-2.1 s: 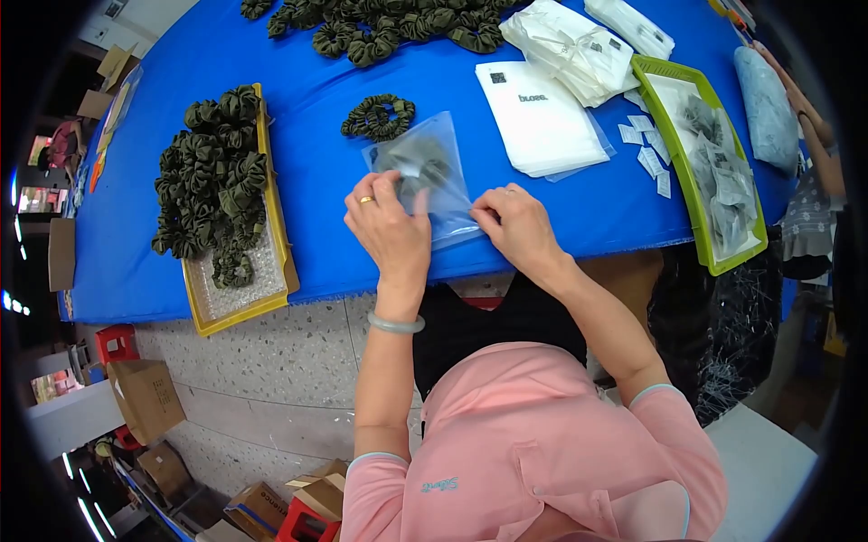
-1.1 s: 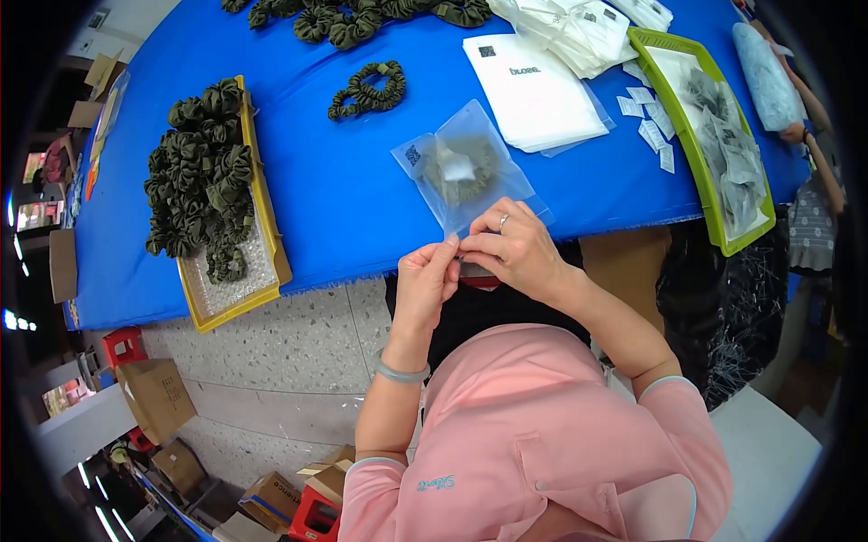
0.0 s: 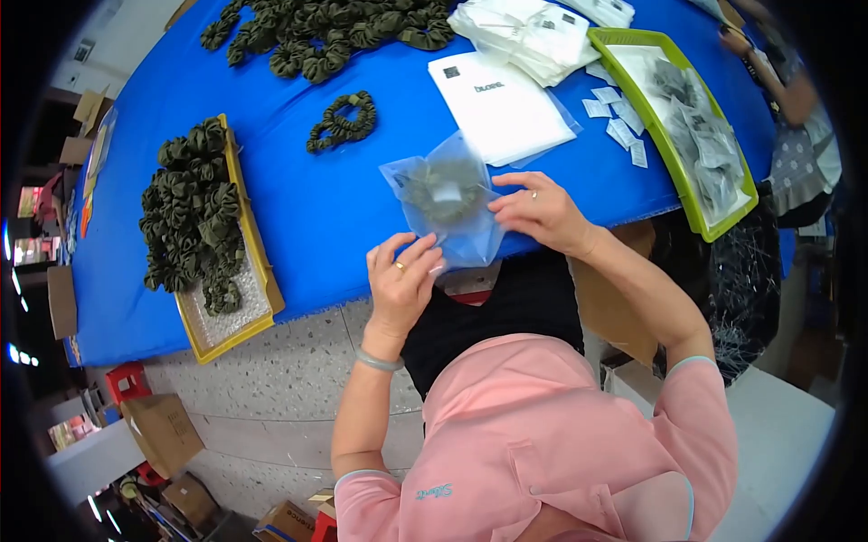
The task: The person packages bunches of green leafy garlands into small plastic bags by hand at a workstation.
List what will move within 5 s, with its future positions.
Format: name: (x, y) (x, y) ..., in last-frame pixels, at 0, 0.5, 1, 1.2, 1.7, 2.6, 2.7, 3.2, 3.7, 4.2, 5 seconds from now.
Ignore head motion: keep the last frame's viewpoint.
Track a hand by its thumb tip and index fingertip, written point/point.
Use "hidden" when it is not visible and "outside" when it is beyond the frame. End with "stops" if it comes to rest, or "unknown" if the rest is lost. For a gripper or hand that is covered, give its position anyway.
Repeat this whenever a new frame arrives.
clear plastic bag with green scrunchies: (445, 201) (453, 209) (453, 206) (613, 116) (681, 101) hidden hidden hidden hidden hidden hidden
large green scrunchie: hidden hidden hidden hidden hidden (217, 207) (217, 193) (435, 202) (443, 201) (458, 197) (508, 193)
thin green scrunchie: (350, 115) (350, 115) (350, 115) (350, 115) (350, 115) (364, 97) (397, 86) (454, 195) (458, 199) (471, 197) (518, 194)
white paper label: (621, 133) (621, 133) (621, 133) (622, 128) (623, 116) (350, 94) (386, 84) (447, 192) (454, 199) (460, 197) (514, 193)
left hand: (433, 260)/(439, 246) (426, 243)/(426, 254) (430, 239)/(423, 230) (425, 241)/(414, 230) (408, 245)/(402, 232) (223, 230)/(213, 211) (242, 221)/(229, 202) (425, 233)/(418, 206) (416, 224)/(409, 204) (447, 220)/(447, 209) (487, 124)/(488, 119)
right hand: (505, 222)/(500, 221) (503, 206)/(507, 210) (486, 204)/(498, 159) (635, 126)/(649, 100) (618, 127)/(617, 113) (356, 115)/(361, 100) (397, 83)/(388, 79) (466, 210)/(445, 187) (474, 216)/(460, 192) (538, 142)/(535, 123) (528, 210)/(510, 187)

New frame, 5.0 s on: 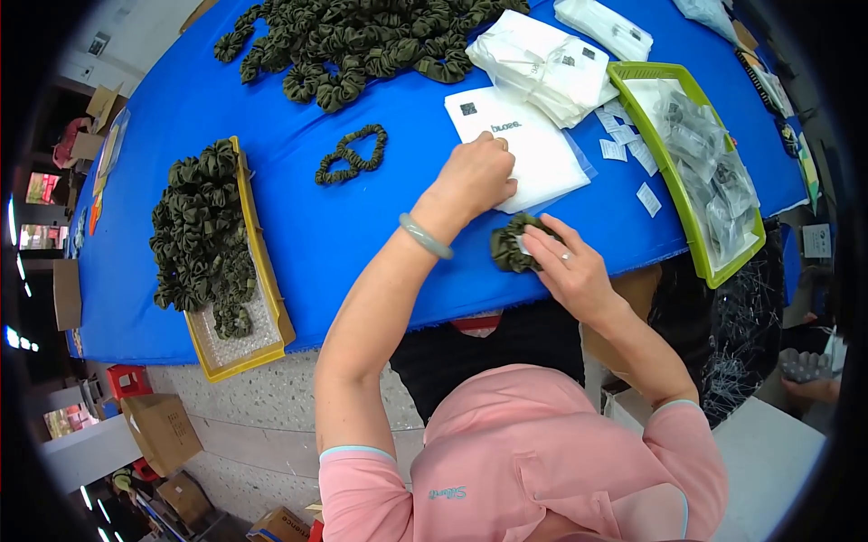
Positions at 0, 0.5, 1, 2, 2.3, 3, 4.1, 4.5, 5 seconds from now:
large green scrunchie: (519, 244) (590, 196) (503, 279) (413, 251) (396, 228) (469, 229) (480, 241) (487, 241) (491, 254)
thin green scrunchie: (529, 241) (519, 261) (508, 282) (419, 255) (399, 232) (470, 231) (482, 243) (488, 244) (493, 256)
white paper label: (525, 244) (513, 265) (501, 285) (405, 246) (395, 225) (466, 229) (476, 239) (485, 245) (489, 256)
clear plastic bag: (515, 146) (514, 165) (487, 212) (382, 238) (393, 228) (466, 236) (481, 252) (483, 251) (485, 259)
left hand: (502, 168)/(503, 162) (506, 177)/(503, 181) (479, 252)/(478, 253) (417, 296)/(402, 286) (403, 256)/(380, 246) (472, 305)/(478, 316) (468, 304)/(470, 297) (466, 301)/(465, 298) (450, 292)/(453, 298)
right hand: (537, 260)/(521, 239) (599, 219)/(604, 191) (526, 286)/(515, 267) (446, 258)/(438, 229) (463, 261)/(465, 253) (493, 303)/(491, 304) (557, 272)/(539, 269) (536, 261)/(535, 264) (531, 254)/(530, 257)

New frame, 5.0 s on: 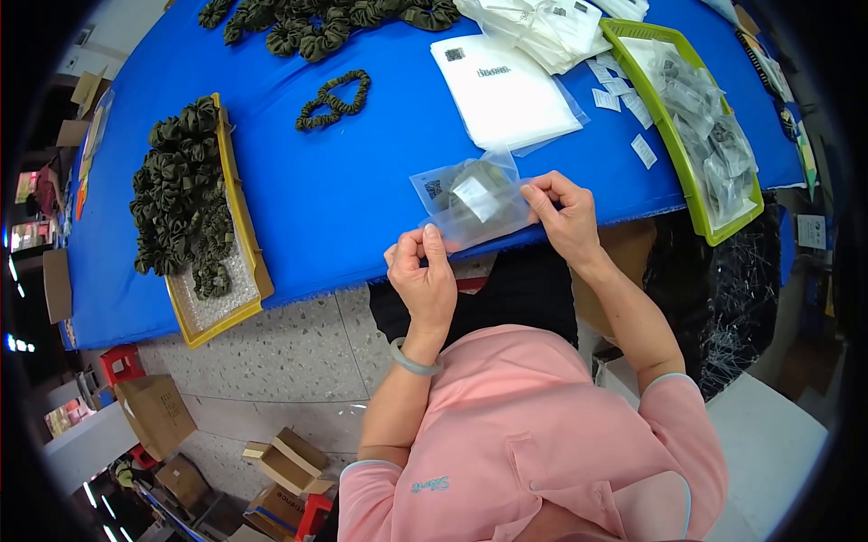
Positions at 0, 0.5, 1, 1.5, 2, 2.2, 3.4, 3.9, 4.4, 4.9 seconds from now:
large green scrunchie: (479, 195) (474, 198) (708, 118) hidden hidden hidden hidden hidden hidden hidden
clear plastic bag: (472, 199) (467, 194) (707, 113) hidden hidden hidden hidden hidden hidden hidden
white paper label: (643, 152) (643, 152) (643, 152) (535, 97) (385, 55) (322, 50) (319, 97) (461, 119) (433, 191) (528, 197)
thin green scrunchie: (346, 91) (346, 91) (346, 91) (346, 91) (340, 93) (325, 43) (320, 86) (466, 105) (444, 194) (540, 194)
large green scrunchie: hidden hidden hidden hidden hidden hidden (163, 241) (397, 193) (437, 206) (528, 204)
left hand: (435, 234)/(438, 240) (471, 246)/(444, 207) (454, 250)/(433, 210) (388, 243)/(374, 215) (306, 268)/(290, 248) (292, 265)/(275, 248) (176, 250)/(167, 250) (381, 234)/(367, 216) (400, 186)/(396, 162) (484, 109)/(481, 108)
right hand: (521, 194)/(521, 197) (484, 223)/(500, 167) (702, 131)/(727, 113) (542, 115)/(531, 90) (348, 101)/(341, 81) (332, 59)/(326, 43) (335, 115)/(321, 86) (483, 141)/(465, 98) (456, 225)/(437, 188) (547, 217)/(532, 190)

